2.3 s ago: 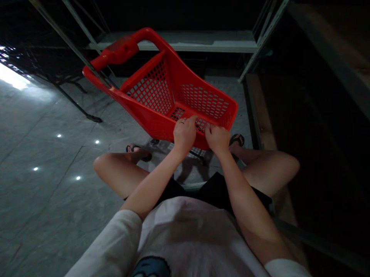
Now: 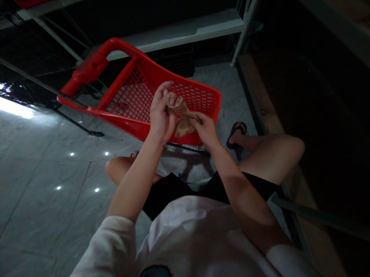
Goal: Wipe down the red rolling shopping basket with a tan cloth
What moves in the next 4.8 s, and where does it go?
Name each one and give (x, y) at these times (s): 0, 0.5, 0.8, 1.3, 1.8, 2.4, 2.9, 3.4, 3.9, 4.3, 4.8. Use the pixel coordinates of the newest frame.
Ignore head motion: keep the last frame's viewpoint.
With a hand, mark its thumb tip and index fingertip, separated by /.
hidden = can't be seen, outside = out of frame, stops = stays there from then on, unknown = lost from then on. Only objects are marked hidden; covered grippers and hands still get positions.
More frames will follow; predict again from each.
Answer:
red rolling shopping basket: (145, 96) (145, 96) (144, 103) (146, 102) (156, 89) (160, 87) (159, 85) (148, 92) (128, 100) (127, 99) (138, 95)
tan cloth: (182, 115) (193, 116) (170, 130) (205, 126) (196, 105) (207, 99) (224, 88) (185, 102) (176, 110) (178, 109) (190, 101)
left hand: (170, 92)/(174, 83) (168, 109)/(167, 95) (155, 129)/(149, 128) (151, 109)/(145, 117) (181, 107)/(170, 114) (188, 95)/(176, 105) (190, 94)/(178, 106) (179, 95)/(174, 101) (150, 110)/(151, 112) (147, 112)/(146, 115) (147, 113)/(144, 117)
right hand: (189, 117)/(185, 111) (193, 120)/(196, 111) (171, 135)/(166, 126) (201, 130)/(202, 125) (190, 112)/(190, 106) (204, 106)/(201, 99) (223, 96)/(222, 89) (183, 111)/(179, 105) (173, 114)/(175, 109) (176, 112)/(180, 108) (188, 101)/(192, 98)

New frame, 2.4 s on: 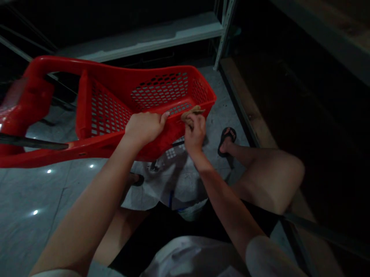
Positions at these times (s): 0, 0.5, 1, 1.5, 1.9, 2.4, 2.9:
red rolling shopping basket: (127, 112) (125, 110) (106, 124) (73, 139) (73, 137) (94, 125) (87, 137)
tan cloth: (192, 115) (210, 101) (166, 122) (156, 131) (160, 128) (173, 116) (154, 140)
left hand: (168, 114)/(156, 124) (170, 114)/(158, 126) (155, 119)/(151, 122) (116, 143)/(121, 141) (112, 145)/(114, 146) (114, 145)/(112, 147) (114, 150)/(109, 153)
right hand: (190, 123)/(185, 115) (210, 110)/(208, 102) (164, 133)/(159, 125) (153, 137)/(154, 130) (157, 132)/(161, 127) (171, 117)/(175, 112) (152, 140)/(157, 136)

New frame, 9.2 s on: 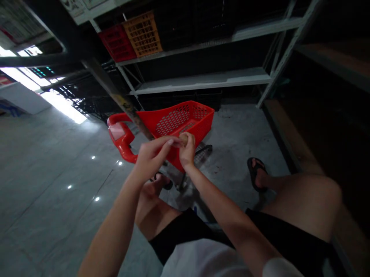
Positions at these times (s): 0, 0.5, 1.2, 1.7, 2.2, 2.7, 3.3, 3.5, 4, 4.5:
red rolling shopping basket: (159, 136) (156, 133) (154, 130) (182, 128) (193, 123) (192, 121) (197, 121) (201, 120) (207, 116) (210, 116)
tan cloth: (170, 150) (144, 143) (169, 134) (209, 114) (213, 104) (204, 110) (235, 100) (251, 94) (227, 119) (243, 111)
left hand: (172, 139)/(180, 141) (114, 142)/(125, 148) (162, 133)/(172, 131) (163, 123)/(159, 129) (192, 117)/(184, 125) (196, 117)/(189, 125) (197, 122)/(189, 127) (201, 120)/(194, 128) (210, 117)/(200, 126) (209, 118)/(198, 127)

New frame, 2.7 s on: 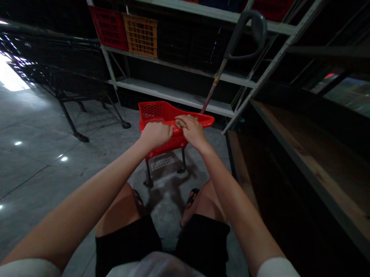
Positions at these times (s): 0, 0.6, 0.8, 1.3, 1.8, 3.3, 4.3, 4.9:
red rolling shopping basket: (168, 129) (172, 131) (176, 131) (182, 128) (184, 129) (184, 142) (181, 144) (185, 147)
tan cloth: (180, 123) (206, 122) (218, 122) (197, 136) (210, 133) (216, 147) (214, 148) (189, 182)
left hand: (172, 127)/(163, 132) (172, 132)/(163, 135) (176, 131)/(168, 136) (184, 130)/(174, 136) (183, 131)/(172, 137) (194, 158)/(196, 163) (179, 142)/(181, 154) (180, 151)/(184, 160)
right hand: (183, 123)/(174, 119) (211, 125)/(202, 122) (221, 124)/(213, 120) (192, 144)/(198, 131) (208, 134)/(216, 126) (215, 148)/(212, 140) (218, 146)/(211, 140) (201, 178)/(195, 165)

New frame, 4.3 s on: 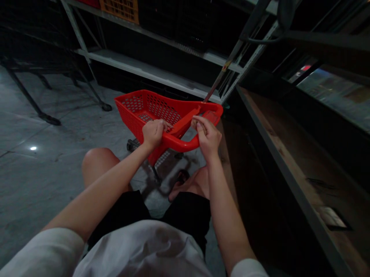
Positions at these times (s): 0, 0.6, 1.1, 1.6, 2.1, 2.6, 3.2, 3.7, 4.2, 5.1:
red rolling shopping basket: (165, 122) (168, 124) (168, 125) (172, 123) (172, 122) (173, 121) (164, 123) (161, 121) (162, 121) (167, 119)
tan cloth: (197, 125) (169, 152) (203, 146) (201, 139) (203, 143) (206, 147) (182, 143) (173, 132) (150, 127) (181, 129)
left hand: (162, 119)/(165, 132) (163, 128)/(168, 139) (164, 130)/(169, 139) (168, 127)/(171, 136) (173, 127)/(177, 135) (209, 158)/(211, 137) (177, 146)/(184, 135) (177, 137)/(174, 125) (160, 134)/(159, 124) (174, 130)/(181, 130)
right hand: (200, 122)/(194, 116) (181, 149)/(175, 135) (185, 149)/(186, 146) (208, 146)/(201, 134) (197, 150)/(205, 134) (218, 160)/(233, 139) (200, 131)/(189, 132) (173, 123)/(171, 118) (175, 128)/(175, 125) (182, 137)/(177, 133)

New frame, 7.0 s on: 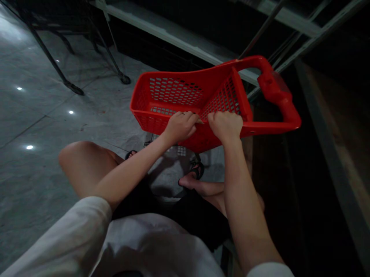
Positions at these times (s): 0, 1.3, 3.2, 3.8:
red rolling shopping basket: (202, 104) (209, 120) (197, 140) (210, 143)
tan cloth: (198, 121) (159, 155) hidden (213, 98)
left hand: (192, 124)/(195, 119) (158, 146)/(159, 146) (185, 99)/(191, 77) (183, 115)/(186, 89)
right hand: (214, 114)/(218, 120) (216, 130)/(217, 136) unknown

